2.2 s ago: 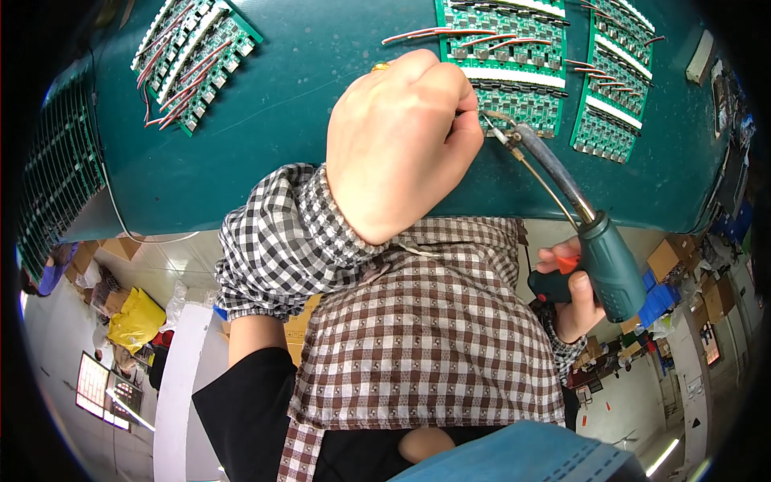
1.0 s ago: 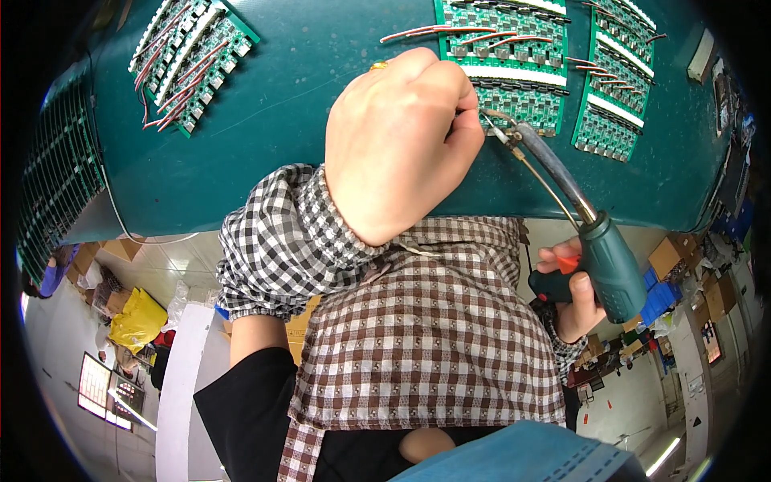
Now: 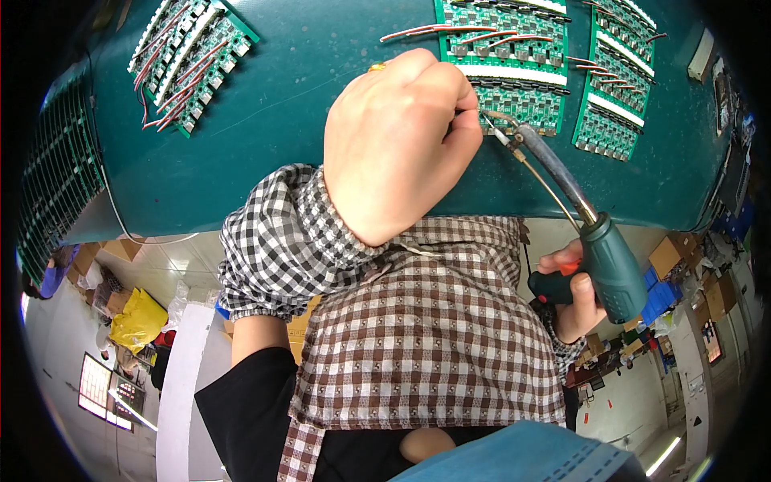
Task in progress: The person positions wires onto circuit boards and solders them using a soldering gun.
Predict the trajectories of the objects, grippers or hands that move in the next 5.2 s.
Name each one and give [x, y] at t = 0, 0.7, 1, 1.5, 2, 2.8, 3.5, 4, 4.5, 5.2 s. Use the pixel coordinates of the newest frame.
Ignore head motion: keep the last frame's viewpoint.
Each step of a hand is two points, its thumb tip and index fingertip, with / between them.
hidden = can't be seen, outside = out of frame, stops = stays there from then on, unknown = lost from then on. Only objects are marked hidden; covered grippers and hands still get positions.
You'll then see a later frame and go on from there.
green soldering gun with orange trigger: [600, 242] [599, 240] [600, 241] [613, 240] [677, 219] [683, 174] [692, 195] [690, 195] [686, 202] [660, 214]
left hand: [451, 111]/[452, 108] [451, 112]/[455, 108] [451, 112]/[455, 108] [449, 111]/[451, 110] [419, 73]/[425, 39] [452, 13]/outside unknown
right hand: [577, 279]/[574, 243] [581, 277]/[573, 239] [582, 276]/[575, 238] [593, 276]/[581, 241] [672, 241]/[650, 208] [678, 198]/[667, 171] [686, 216]/[672, 187] [684, 220]/[668, 190] [679, 230]/[665, 196] [655, 244]/[632, 208]

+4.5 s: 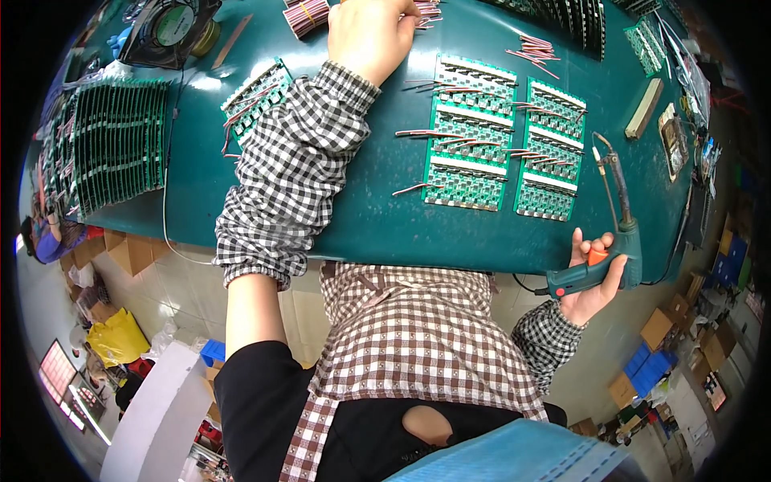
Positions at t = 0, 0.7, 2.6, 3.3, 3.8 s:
green soldering gun with orange trigger: [626, 236] [604, 251] [573, 267] [567, 263] [562, 263]
short red, white and black wire: [423, 20] hidden hidden hidden [471, 175]
left hand: [415, 19]/[413, 14] [431, 199]/[452, 187] [441, 190]/[461, 177] stops
right hand: [624, 259]/[608, 238] [604, 274]/[581, 253] [562, 290]/[557, 266] [550, 290]/[551, 267] [543, 289]/[548, 266]

